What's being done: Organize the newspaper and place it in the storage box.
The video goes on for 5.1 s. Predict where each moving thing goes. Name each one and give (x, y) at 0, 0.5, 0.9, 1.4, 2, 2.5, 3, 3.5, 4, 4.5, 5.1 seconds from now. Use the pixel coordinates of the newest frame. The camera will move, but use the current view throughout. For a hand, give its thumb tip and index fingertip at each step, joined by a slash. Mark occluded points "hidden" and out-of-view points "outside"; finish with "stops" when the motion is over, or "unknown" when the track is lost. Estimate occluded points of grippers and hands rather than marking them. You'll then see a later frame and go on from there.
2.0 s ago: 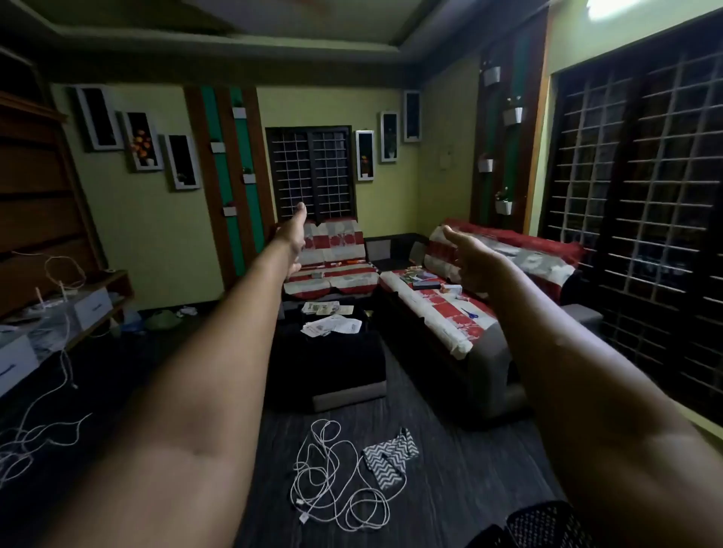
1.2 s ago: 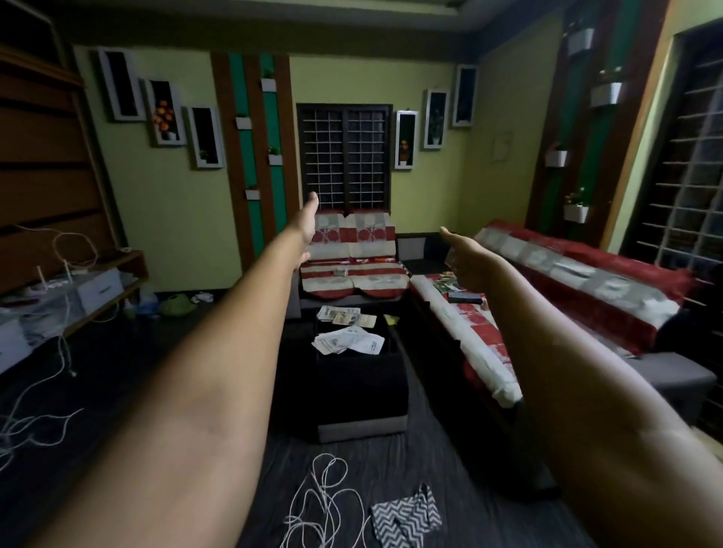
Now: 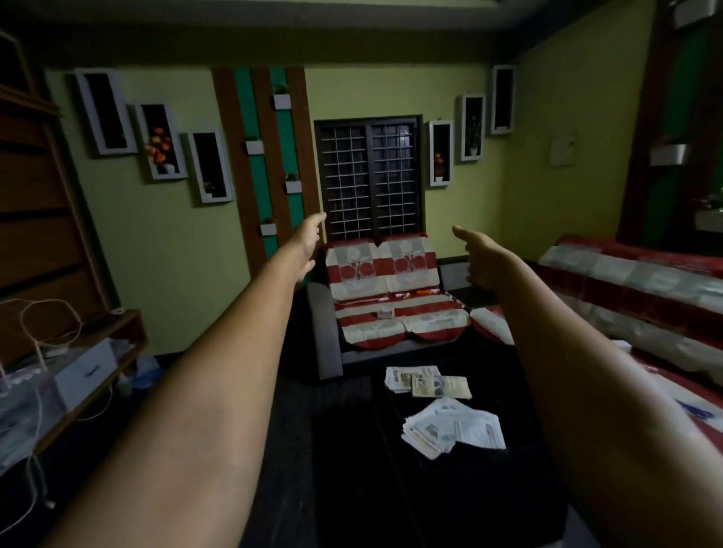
yellowed folded newspaper: (441, 386) (441, 386) (441, 386) (441, 386) (441, 386) (441, 386) (441, 386) (440, 387) (415, 375) stops
left hand: (327, 215)/(321, 229) (306, 218)/(307, 222) (325, 205)/(330, 208) (377, 192)/(383, 194) (419, 200)/(427, 201) (437, 277)/(442, 283) (429, 347)/(429, 349) (432, 378)/(430, 377) (403, 369)/(408, 370) (415, 373)/(415, 370) (418, 373)/(420, 365)
right hand: (453, 231)/(455, 253) (379, 226)/(399, 238) (379, 213)/(397, 223) (422, 196)/(439, 204) (450, 209)/(446, 220) (457, 294)/(467, 308) (448, 363)/(447, 368) (430, 389)/(435, 397) (408, 385)/(413, 384) (422, 383)/(427, 392) (427, 382)/(440, 393)

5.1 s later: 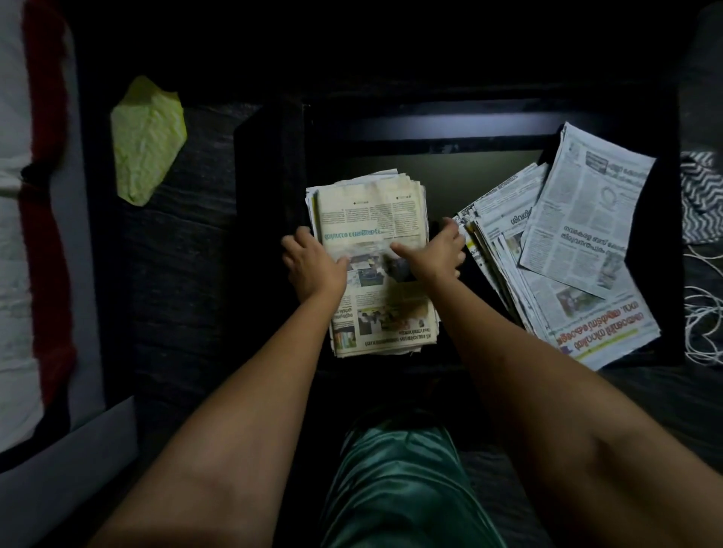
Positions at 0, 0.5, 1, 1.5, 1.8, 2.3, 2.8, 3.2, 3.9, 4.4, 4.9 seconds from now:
yellowed folded newspaper: (376, 266) (377, 265) (375, 206) (377, 216) (378, 211) (378, 211) (378, 211) hidden hidden hidden hidden
stack of white newspapers with masthead: (369, 268) (372, 267) (372, 208) (374, 218) (377, 216) (377, 216) hidden hidden hidden hidden hidden
thin black-and-white folded newspaper: (586, 210) (586, 210) (586, 210) (586, 210) (605, 204) (583, 208) (512, 158) (377, 210) stops
newspaper bundle with red headline: (559, 281) (559, 281) (559, 281) (559, 281) (559, 281) (559, 281) (559, 281) (559, 281) (564, 258) (571, 257) (575, 236)
left hand: (346, 255)/(306, 235) (365, 249)/(319, 248) (360, 190)/(323, 178) (351, 200)/(326, 163) (455, 170)/(445, 168) (573, 195)/(535, 186) (474, 127)/(460, 116) (330, 211)/(317, 189) (442, 215)/(430, 226) (519, 235)/(488, 209) (518, 211)/(514, 174)
right hand: (397, 245)/(442, 223) (382, 246)/(405, 238) (393, 198)/(416, 181) (421, 196)/(461, 171) (531, 181)/(569, 170) (605, 215)/(639, 221) (540, 150)/(556, 144) (411, 201)/(419, 194) (528, 177)/(550, 166) (583, 229)/(610, 226) (584, 205)/(622, 204)

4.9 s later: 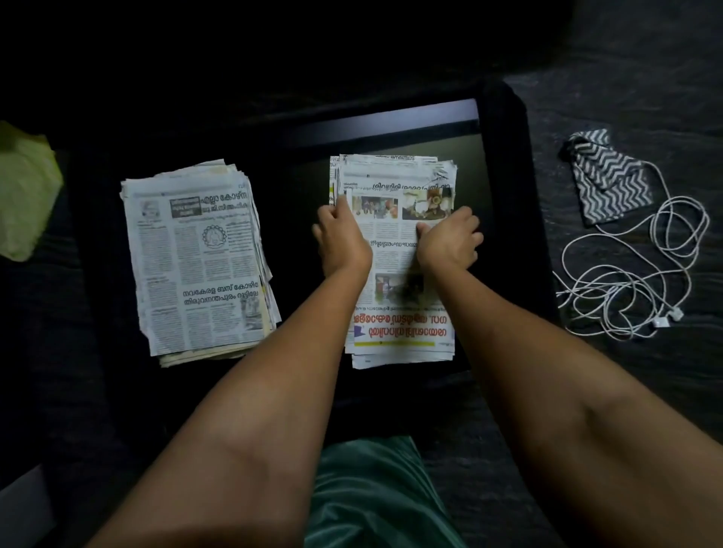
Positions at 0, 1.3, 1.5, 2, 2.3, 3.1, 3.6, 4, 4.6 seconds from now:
newspaper bundle with red headline: (399, 262) (404, 305) (410, 306) (429, 271) (453, 255) (473, 180) (258, 206) (155, 274) (149, 241)
left hand: (354, 237)/(342, 200) (375, 272)/(349, 242) (391, 272)/(361, 246) (412, 258)/(340, 221) (420, 249)/(400, 230) (408, 185)/(393, 202) (231, 187)/(204, 167) (141, 267)/(122, 252) (219, 224)/(212, 211)
right hand: (423, 222)/(461, 215) (417, 275)/(452, 271) (421, 281)/(460, 274) (464, 249)/(470, 233) (494, 241)/(498, 225) (499, 201)/(514, 177) (320, 202)/(338, 178) (224, 250)/(245, 224) (357, 225)/(392, 206)

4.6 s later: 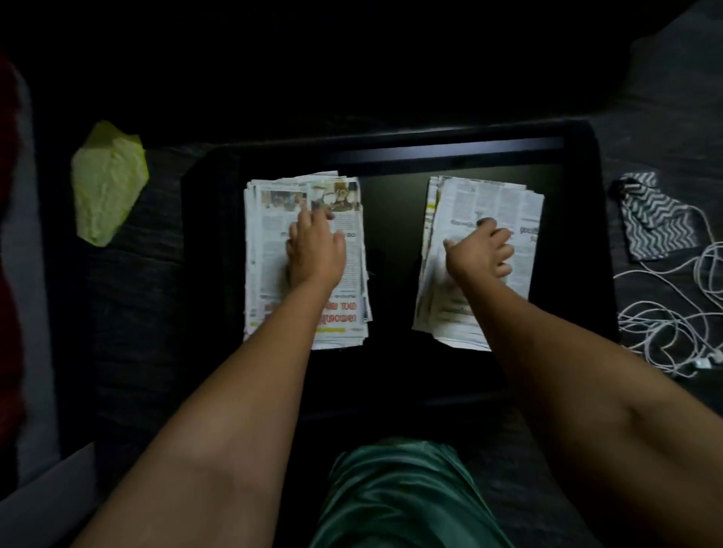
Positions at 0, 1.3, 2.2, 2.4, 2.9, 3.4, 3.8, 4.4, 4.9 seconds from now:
newspaper bundle with black headline: (479, 262) (532, 185) (362, 237) (309, 264) (306, 265) (310, 266) (350, 254) hidden hidden
left hand: (337, 227)/(330, 215) (512, 197)/(481, 175) (338, 227)/(318, 208) (281, 255)/(260, 237) (283, 263)/(246, 257) (298, 257)/(263, 257) (328, 245)/(310, 223) unknown
right hand: (450, 239)/(483, 224) (581, 199)/(591, 172) (392, 231)/(398, 215) (335, 255)/(343, 242) (326, 247)/(351, 249) (323, 263)/(330, 253) (375, 248)/(379, 233) unknown

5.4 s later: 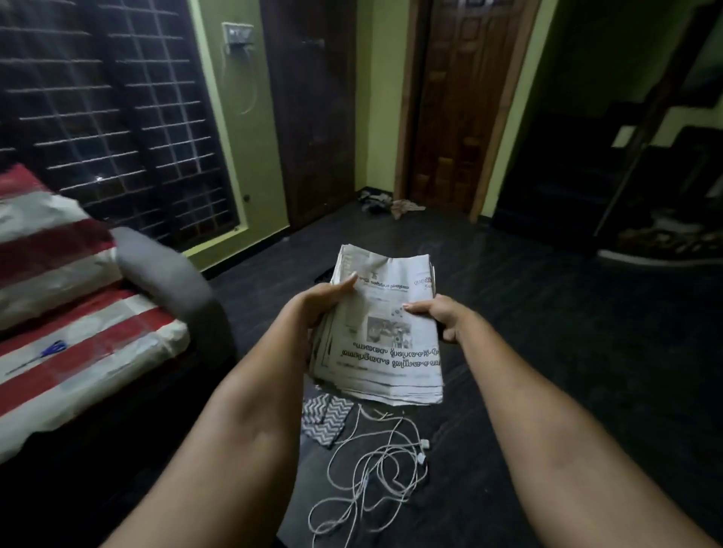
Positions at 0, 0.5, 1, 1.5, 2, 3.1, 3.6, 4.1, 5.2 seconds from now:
newspaper bundle with black headline: (378, 324) (450, 263) (467, 210) (438, 181) (420, 158) (376, 165) (352, 221) (344, 282) (344, 299)
left hand: (363, 276)/(358, 303) (430, 238)/(424, 256) (446, 191)/(439, 210) (425, 162)/(411, 185) (376, 142)/(398, 155) (365, 172)/(359, 174) (342, 230)/(338, 235) (335, 292)/(329, 297) (350, 309)/(333, 313)
right hand: (403, 316)/(401, 315) (463, 258)/(463, 265) (472, 204)/(474, 210) (438, 175)/(439, 182) (410, 156)/(403, 157) (379, 172)/(380, 179) (357, 220)/(357, 222) (350, 278)/(350, 277) (356, 295)/(356, 294)

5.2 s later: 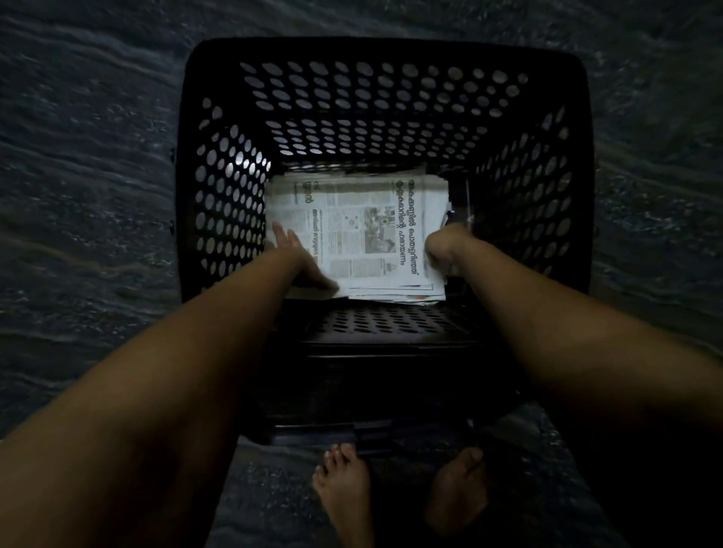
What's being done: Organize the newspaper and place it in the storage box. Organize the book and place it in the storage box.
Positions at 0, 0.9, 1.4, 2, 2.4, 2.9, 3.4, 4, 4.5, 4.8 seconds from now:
newspaper bundle with black headline: (359, 235) (363, 254) (363, 254) (363, 254) hidden hidden hidden hidden hidden hidden

